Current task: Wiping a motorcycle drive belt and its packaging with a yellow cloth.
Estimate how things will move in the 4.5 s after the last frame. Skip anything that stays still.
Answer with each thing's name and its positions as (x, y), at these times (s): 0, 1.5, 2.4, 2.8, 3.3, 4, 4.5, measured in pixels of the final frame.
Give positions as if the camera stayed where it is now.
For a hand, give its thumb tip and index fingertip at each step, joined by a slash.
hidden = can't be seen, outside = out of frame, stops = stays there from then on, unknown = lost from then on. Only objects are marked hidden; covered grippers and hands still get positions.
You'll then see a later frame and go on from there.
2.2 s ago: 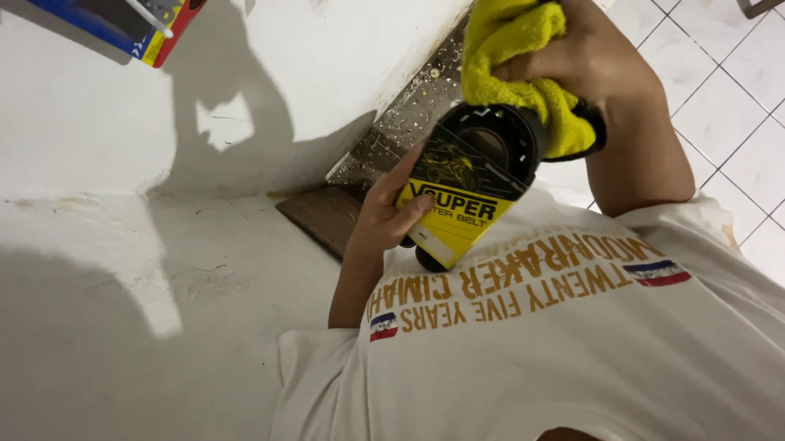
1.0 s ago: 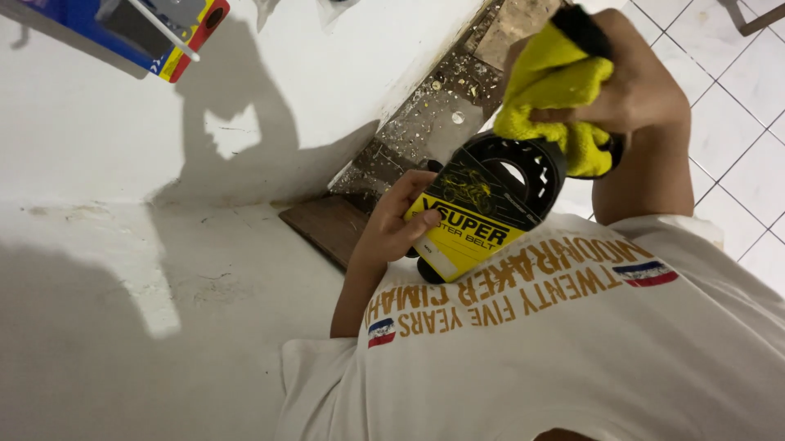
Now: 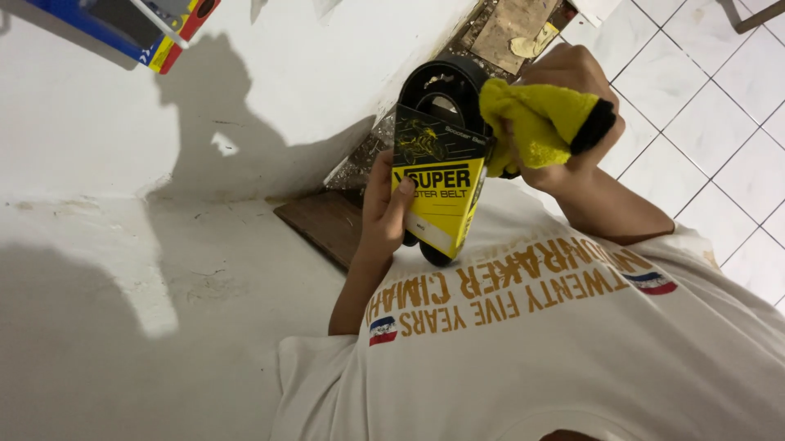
drive belt in yellow and black sleeve: (439, 164) (478, 187) (428, 150) (402, 139) (430, 153) (406, 136) (419, 146)
yellow cloth with black trim: (542, 123) (502, 71) (523, 98) (463, 170) (514, 106) (473, 167) (489, 115)
left hand: (405, 178)/(413, 155) (440, 199)/(433, 152) (399, 171)/(401, 143) (379, 154)/(399, 135) (401, 165)/(411, 139) (382, 153)/(410, 143) (394, 160)/(406, 142)
right hand: (509, 132)/(524, 89) (496, 99)/(468, 60) (514, 131)/(509, 75) (464, 200)/(453, 149) (491, 117)/(500, 79) (467, 190)/(459, 139) (472, 146)/(468, 105)

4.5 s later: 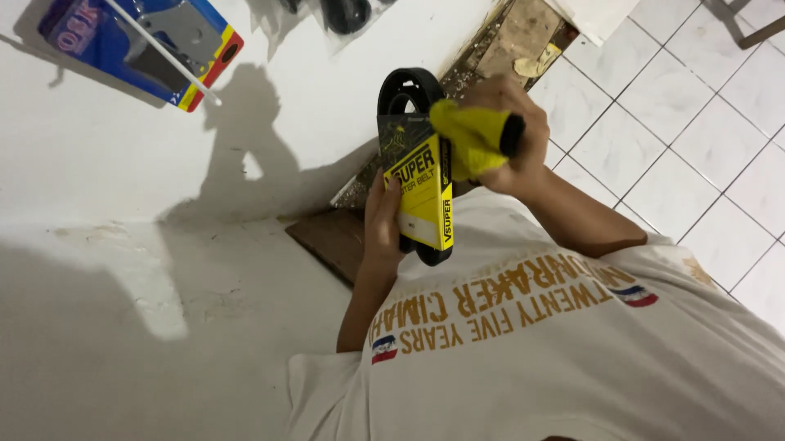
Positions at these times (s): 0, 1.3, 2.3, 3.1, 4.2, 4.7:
drive belt in yellow and black sleeve: (415, 165) (495, 219) (455, 192) (403, 163) (495, 203) (492, 208)
yellow cloth with black trim: (476, 137) (493, 121) (551, 132) (483, 186) (466, 114) (462, 120)
left hand: (391, 179)/(403, 161) (453, 221)/(455, 199) (419, 201)/(429, 185) (382, 188)/(385, 158) (453, 209)/(455, 184) (451, 213)/(453, 188)
right hand: (460, 167)/(456, 128) (502, 145)/(465, 130) (512, 124)/(532, 99) (460, 189)/(469, 159) (476, 125)/(429, 94) (465, 137)/(438, 123)

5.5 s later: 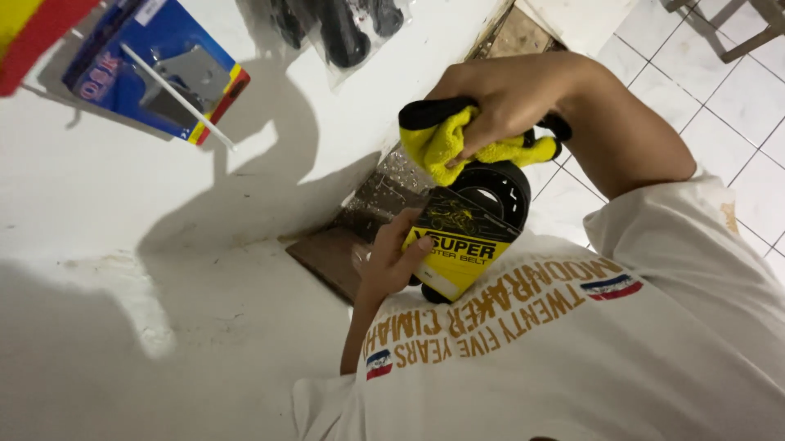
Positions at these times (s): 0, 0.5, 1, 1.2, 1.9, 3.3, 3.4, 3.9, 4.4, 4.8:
drive belt in yellow and black sleeve: (469, 233) (443, 211) (410, 199) (397, 194) (397, 171) (473, 230) (489, 237) (496, 239) (376, 166) (415, 183)
yellow cloth with black trim: (451, 140) (465, 106) (452, 150) (443, 167) (437, 178) (479, 118) (460, 149) (524, 126) (434, 215) (474, 196)
left hand: (429, 238)/(430, 218) (408, 223)/(403, 197) (387, 213)/(394, 191) (372, 210)/(384, 187) (373, 190)/(396, 170) (434, 239)/(438, 215) (447, 248)/(447, 220) (448, 245)/(453, 226) (358, 193)/(375, 174) (390, 202)/(404, 184)
right hand: (459, 155)/(428, 146) (450, 128)/(441, 106) (434, 159)/(437, 123) (422, 179)/(428, 139) (439, 209)/(427, 171) (469, 134)/(440, 94) (455, 177)/(414, 139) (517, 150)/(472, 87) (427, 242)/(409, 190) (435, 215)/(444, 186)

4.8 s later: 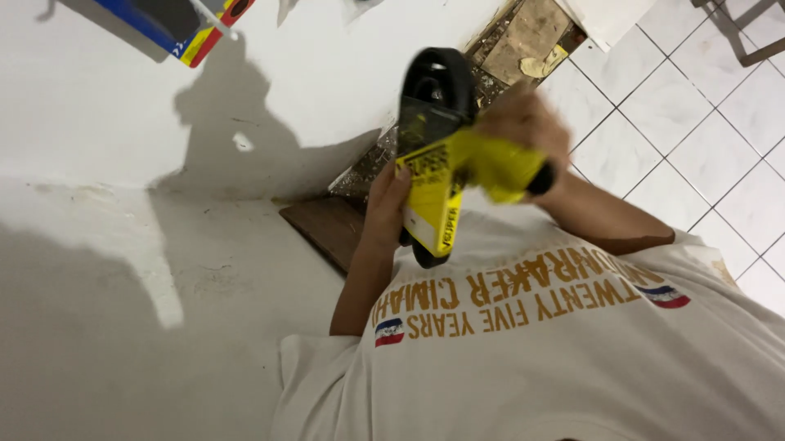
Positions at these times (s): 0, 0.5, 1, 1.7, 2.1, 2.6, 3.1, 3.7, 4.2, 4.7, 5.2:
drive belt in yellow and black sleeve: (433, 156) (457, 140) (459, 134) (445, 135) (434, 142) (422, 133) (401, 125) (397, 98) (389, 104) (403, 105) (423, 126)
yellow cloth with black trim: (503, 165) (532, 55) (526, 48) (523, 41) (516, 70) (462, 192) (464, 181) (451, 208) (463, 195) (464, 211) (501, 123)
left hand: (405, 171)/(420, 156) (429, 176)/(417, 157) (436, 177)/(425, 155) (428, 180)/(425, 159) (412, 175)/(424, 160) (406, 168)/(427, 149) (388, 163)/(404, 135) (377, 131)/(406, 118) (370, 136)/(398, 120) (416, 183)/(402, 134) (404, 163)/(412, 131)
right hand: (459, 181)/(473, 152) (520, 98)/(507, 46) (506, 70)/(508, 39) (495, 63)/(520, 2) (491, 89)/(499, 54) (476, 213)/(441, 173) (457, 194)/(445, 152) (456, 218)/(429, 176) (478, 221)/(438, 184) (500, 227)/(446, 181) (506, 150)/(508, 87)

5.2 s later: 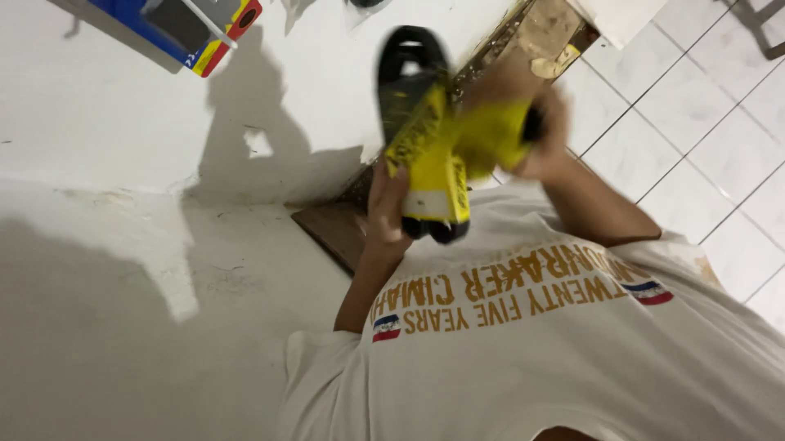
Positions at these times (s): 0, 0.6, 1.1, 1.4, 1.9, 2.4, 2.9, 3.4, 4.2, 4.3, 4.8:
drive belt in yellow and black sleeve: (422, 135) (447, 161) (505, 200) (503, 196) (436, 137) (430, 142) (428, 140) (425, 127) (402, 117) (403, 120) (407, 129)
yellow cloth with black trim: (493, 132) (529, 55) (510, 84) (600, 71) (527, 120) (503, 119) (499, 148) (498, 154) (486, 168) (492, 165) (521, 155)
left hand: (403, 170)/(412, 139) (420, 185)/(430, 159) (462, 207)/(473, 172) (456, 206)/(467, 171) (416, 172)/(409, 135) (405, 163)/(413, 140) (402, 161)/(418, 136) (398, 155)/(427, 137) (397, 140)/(420, 119) (400, 146)/(423, 127) (409, 151)/(421, 125)
right hand: (498, 158)/(499, 99) (515, 52)/outside (508, 111)/(486, 99) (571, 115)/(570, 73) (514, 163)/(513, 96) (473, 110)/(482, 87) (516, 184)/(482, 140) (519, 186)/(477, 146) (468, 174)/(470, 143) (470, 170)/(478, 137) (500, 161)/(503, 123)

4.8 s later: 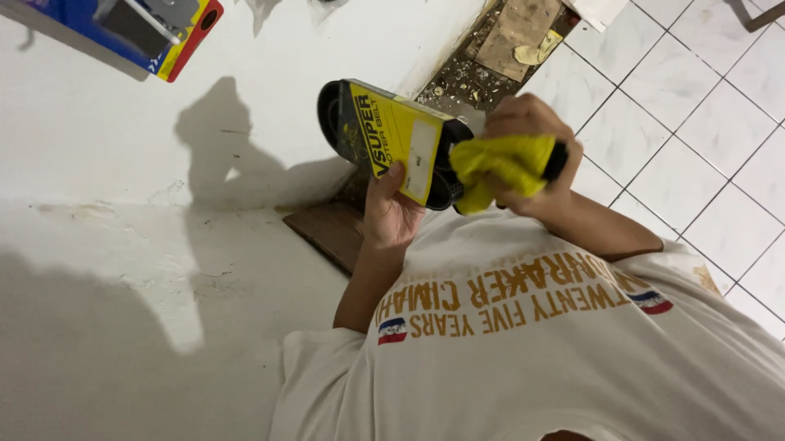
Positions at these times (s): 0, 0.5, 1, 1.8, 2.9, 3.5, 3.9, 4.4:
drive belt in yellow and black sleeve: (392, 142) (377, 141) (361, 146) (449, 155) (434, 120) (443, 137) stops
yellow cloth with black trim: (505, 168) (507, 138) (469, 167) (548, 120) (465, 177) (519, 120) (512, 143) (529, 107)
left hand: (395, 164)/(406, 137) (400, 175)/(394, 146) (395, 173)/(391, 164) (373, 202)/(425, 195) (387, 202)/(411, 160) (411, 205)/(420, 164) (413, 204)/(420, 161) (403, 203)/(416, 163)
right hand: (485, 175)/(485, 137) (503, 128)/(494, 91) (462, 168)/(458, 139) (532, 140)/(527, 106) (451, 185)/(440, 152) (482, 133)/(502, 77) (481, 148)/(491, 102) (495, 116)/(519, 59)

